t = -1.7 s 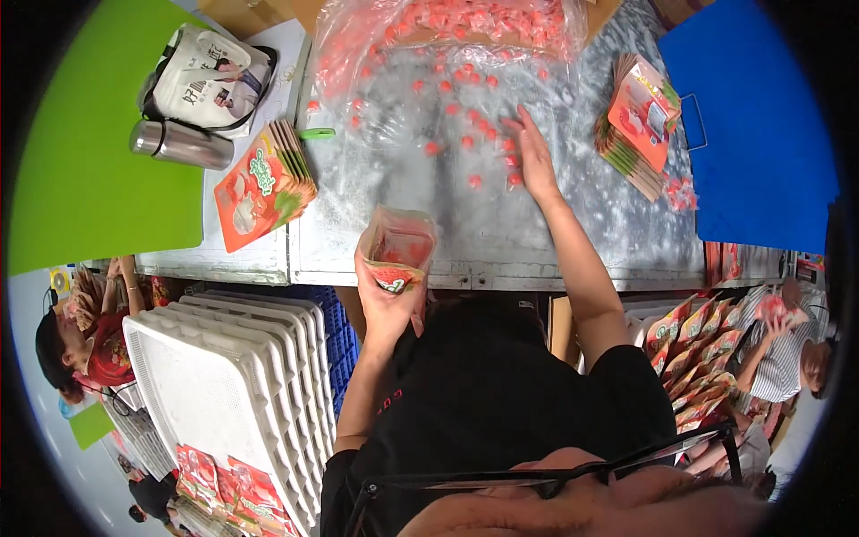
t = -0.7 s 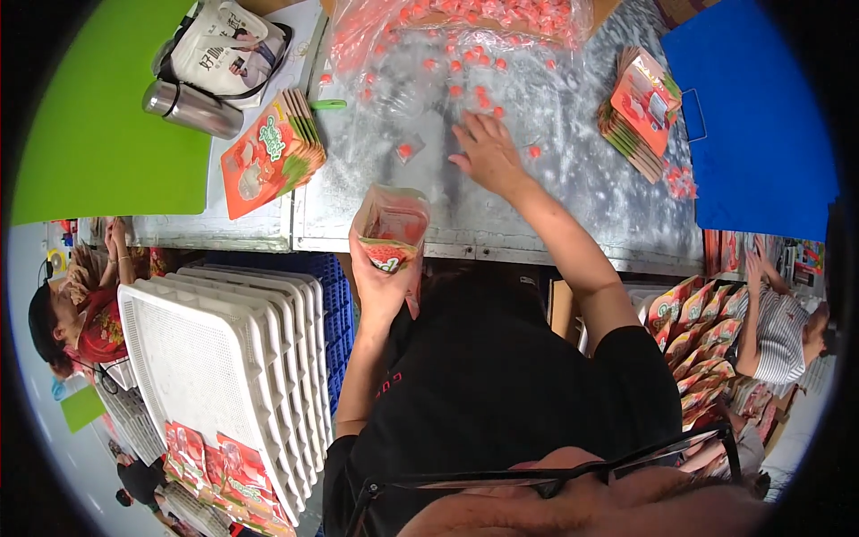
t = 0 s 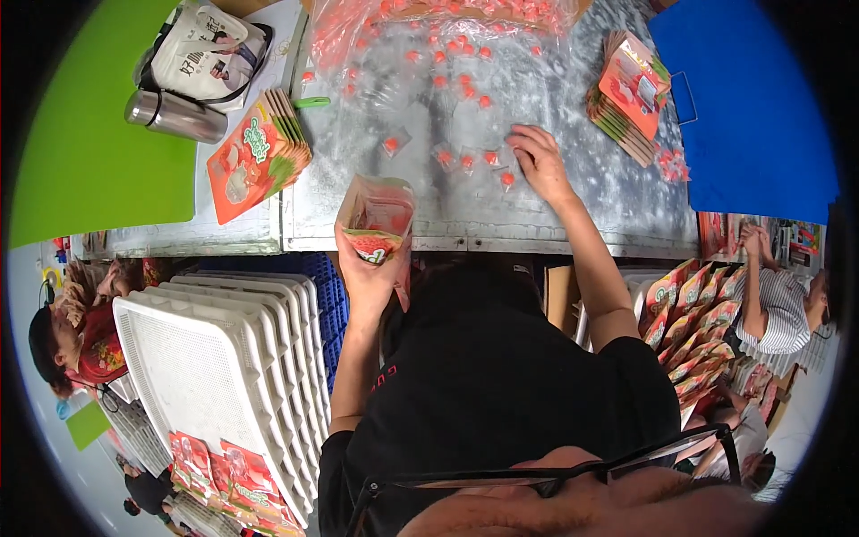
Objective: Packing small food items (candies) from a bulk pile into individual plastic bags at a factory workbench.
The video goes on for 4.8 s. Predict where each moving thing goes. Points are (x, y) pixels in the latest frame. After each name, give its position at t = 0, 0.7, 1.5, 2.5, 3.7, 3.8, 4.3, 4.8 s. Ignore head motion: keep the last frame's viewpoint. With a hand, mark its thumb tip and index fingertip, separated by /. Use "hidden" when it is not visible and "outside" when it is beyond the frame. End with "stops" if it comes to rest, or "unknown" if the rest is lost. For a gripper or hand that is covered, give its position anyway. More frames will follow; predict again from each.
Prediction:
red candy pouch: (376, 226) (374, 223) (353, 224) (394, 213) (435, 249) (439, 254) (370, 177) (400, 181)
handful of wrapped red candies: (478, 164) (478, 164) (425, 163) (470, 169) hidden hidden hidden hidden
left hand: (403, 242)/(358, 203) (403, 239)/(356, 202) (385, 234)/(338, 205) (413, 235)/(368, 187) (450, 207)/(415, 163) (450, 208)/(419, 166) (425, 205)/(383, 168) (379, 223)/(347, 137)
right hand: (514, 153)/(507, 138) (508, 182)/(512, 148) (433, 194)/(415, 158) (469, 175)/(468, 160) (399, 179)/(415, 181) (396, 174)/(417, 180) (392, 216)/(399, 202) (423, 188)/(422, 183)

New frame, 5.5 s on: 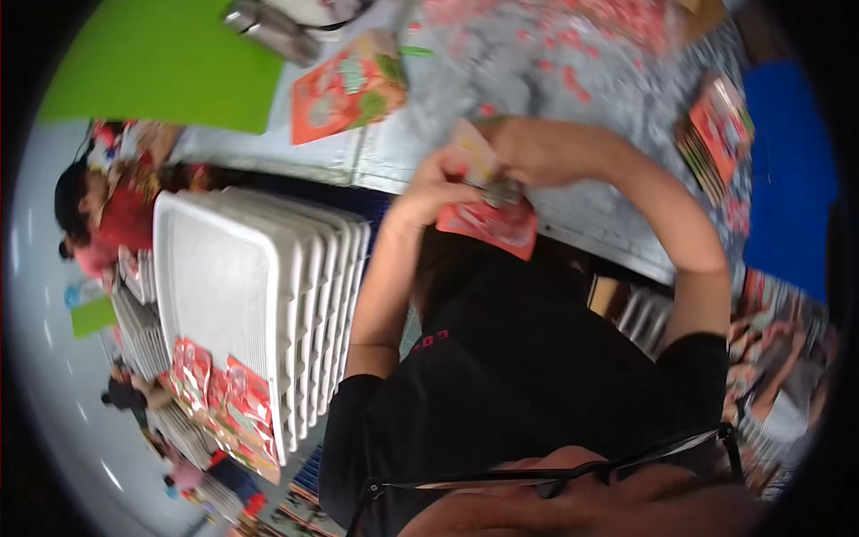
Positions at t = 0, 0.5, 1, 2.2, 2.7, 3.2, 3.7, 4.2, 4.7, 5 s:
red candy pouch: (486, 195) (467, 171) (470, 171) (473, 160) (489, 168) (494, 169) (494, 169) (500, 166) (492, 162) (502, 165)
left hand: (478, 200)/(485, 165) (466, 163)/(468, 143) (483, 157)/(480, 146) (421, 135)/(434, 134) (447, 139)/(455, 132) (455, 146)/(457, 142) (454, 146)/(453, 143) (465, 141)/(465, 142) (469, 139)/(468, 134) (479, 145)/(475, 135)
right hand: (501, 182)/(496, 175) (481, 155)/(482, 146) (500, 145)/(486, 130) (506, 135)/(500, 138) (511, 130)/(503, 132) (509, 139)/(501, 126) (517, 132)/(512, 124) (530, 129)/(524, 118) (518, 131)/(508, 116) (523, 134)/(512, 121)

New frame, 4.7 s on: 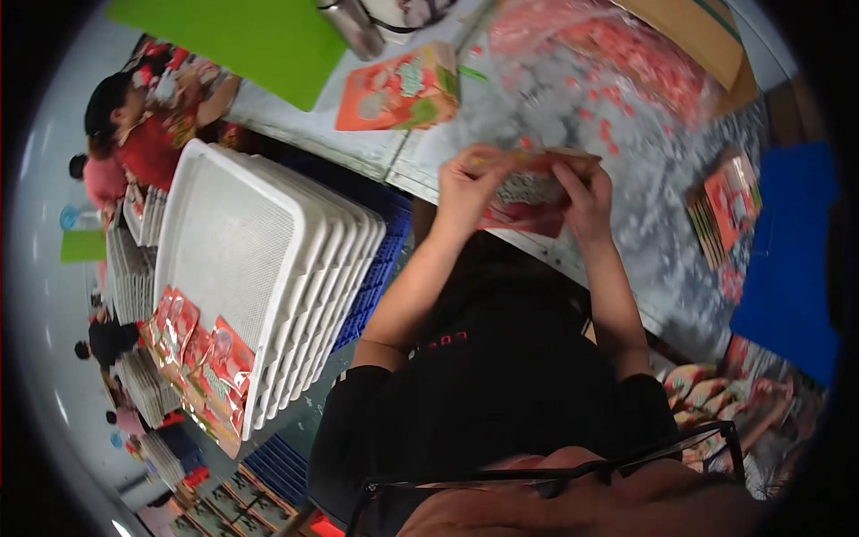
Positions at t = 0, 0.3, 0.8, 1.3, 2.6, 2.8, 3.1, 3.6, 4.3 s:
red candy pouch: (526, 191) (535, 195) (534, 194) (524, 191) (512, 195) (506, 184) (496, 186) (451, 180) (200, 339)
left hand: (512, 165)/(511, 160) (519, 172)/(517, 163) (523, 172)/(520, 163) (494, 171)/(504, 168) (498, 178)/(498, 164) (492, 171)/(494, 158) (482, 168)/(486, 160) (434, 172)/(429, 157) (190, 335)/(177, 352)
right hand: (555, 168)/(549, 153) (559, 172)/(551, 158) (552, 171)/(546, 161) (562, 158)/(552, 146) (537, 163)/(530, 154) (523, 163)/(518, 152) (512, 163)/(505, 152) (473, 144)/(464, 135) (534, 141)/(528, 140)

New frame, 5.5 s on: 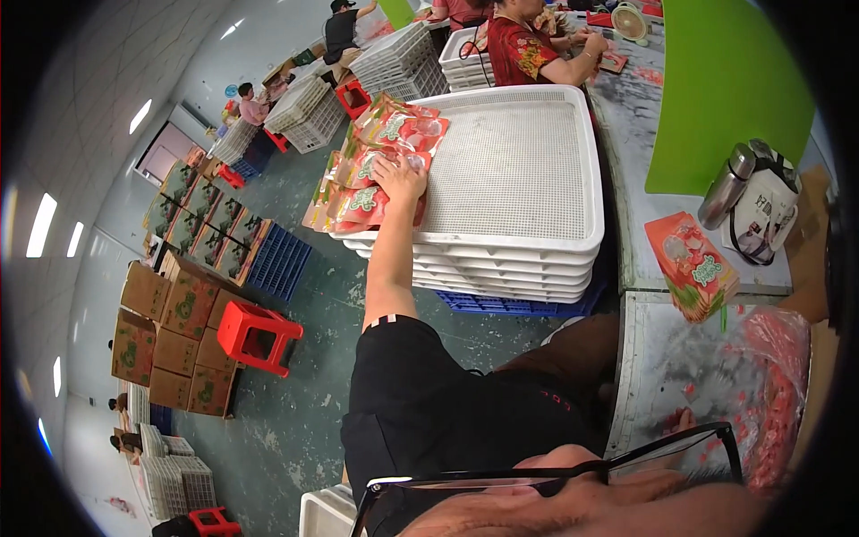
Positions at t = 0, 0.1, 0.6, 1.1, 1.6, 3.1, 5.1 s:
red candy pouch: (374, 168) (382, 165) (409, 166) stops
red candy pouch: (690, 263) (690, 263) (690, 263) (688, 257) (710, 306) (611, 385) (614, 393)
red candy pouch: hidden hidden hidden hidden hidden (677, 318) (682, 292)
left hand: (423, 169)/(399, 153) (430, 165)/(405, 151) (558, 154)/(557, 130) (712, 300)/(709, 297) (701, 339)/(699, 332) (688, 284)/(698, 281) (602, 407)/(646, 389)
right hand: (687, 415)/(686, 411) (685, 421)/(685, 416) (685, 423)/(687, 420) (666, 372)/(689, 359) (694, 355)/(713, 339) (600, 414)/(610, 399) (717, 444)/(730, 447)

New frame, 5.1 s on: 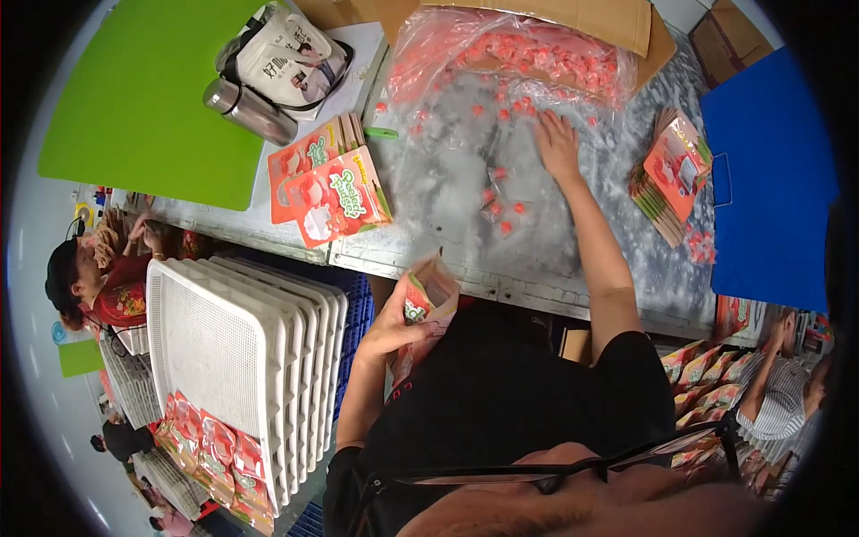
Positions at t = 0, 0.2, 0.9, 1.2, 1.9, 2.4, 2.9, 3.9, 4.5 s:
red candy pouch: (424, 306) (409, 306) (427, 270) (429, 262) (443, 257) (453, 227) (443, 237) (427, 285) (414, 288)
handful of wrapped red candies: (501, 204) (501, 204) (482, 208) (481, 205) (465, 209) hidden hidden hidden hidden
left hand: (432, 332)/(427, 263) (419, 330)/(409, 261) (431, 288)/(415, 228) (433, 281)/(415, 221) (455, 270)/(441, 211) (464, 244)/(424, 190) (461, 256)/(411, 202) (441, 302)/(399, 245) (427, 306)/(388, 251)
right hand: (526, 137)/(535, 118) (523, 167)/(526, 146) (481, 226)/(475, 184) (476, 212)/(470, 186) (447, 212)/(459, 201) (464, 191)/(447, 181) (500, 32)/(512, 19) (481, 228)/(485, 188) (521, 211)/(517, 188)

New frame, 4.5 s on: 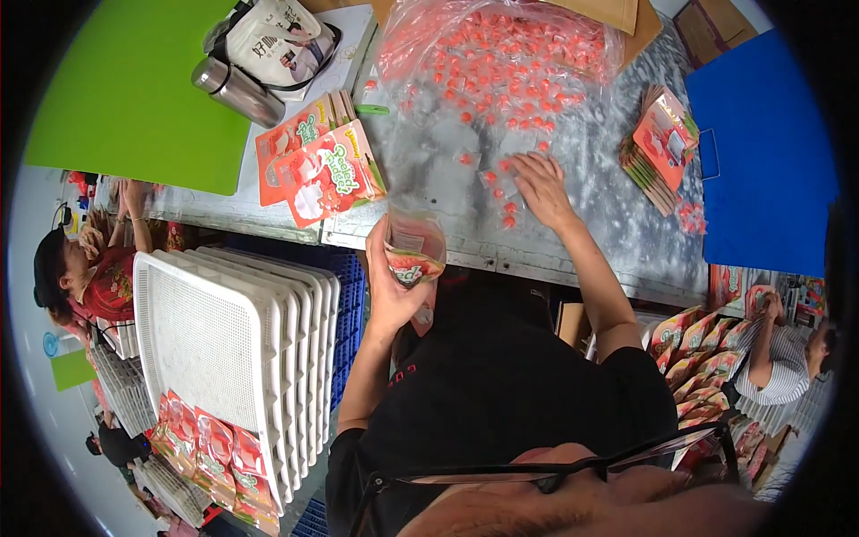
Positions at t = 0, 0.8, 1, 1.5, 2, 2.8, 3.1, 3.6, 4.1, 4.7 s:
red candy pouch: (413, 258) (417, 256) (413, 256) (405, 252) (424, 247) (455, 218) (465, 219) (466, 209) (433, 220) (404, 230)
handful of wrapped red candies: (499, 192) (491, 183) (487, 183) (486, 194) (477, 208) (467, 192) hidden hidden hidden hidden
handful of wrapped red candies: hidden hidden hidden hidden hidden hidden hidden hidden (503, 132) (500, 174)
left hand: (427, 276)/(386, 220) (429, 274)/(392, 218) (427, 272)/(387, 216) (420, 270)/(378, 215) (436, 264)/(395, 206) (464, 238)/(444, 174) (469, 238)/(451, 173) (472, 227)/(446, 162) (452, 241)/(404, 180) (432, 250)/(381, 199)
right hand: (517, 183)/(513, 160) (508, 215)/(497, 173) (488, 216)/(489, 164) (505, 177)/(499, 141) (472, 217)/(467, 198) (468, 170)/(461, 161) (465, 170)/(454, 153) (478, 180)/(454, 154) (496, 158)/(494, 133) (534, 167)/(536, 140)

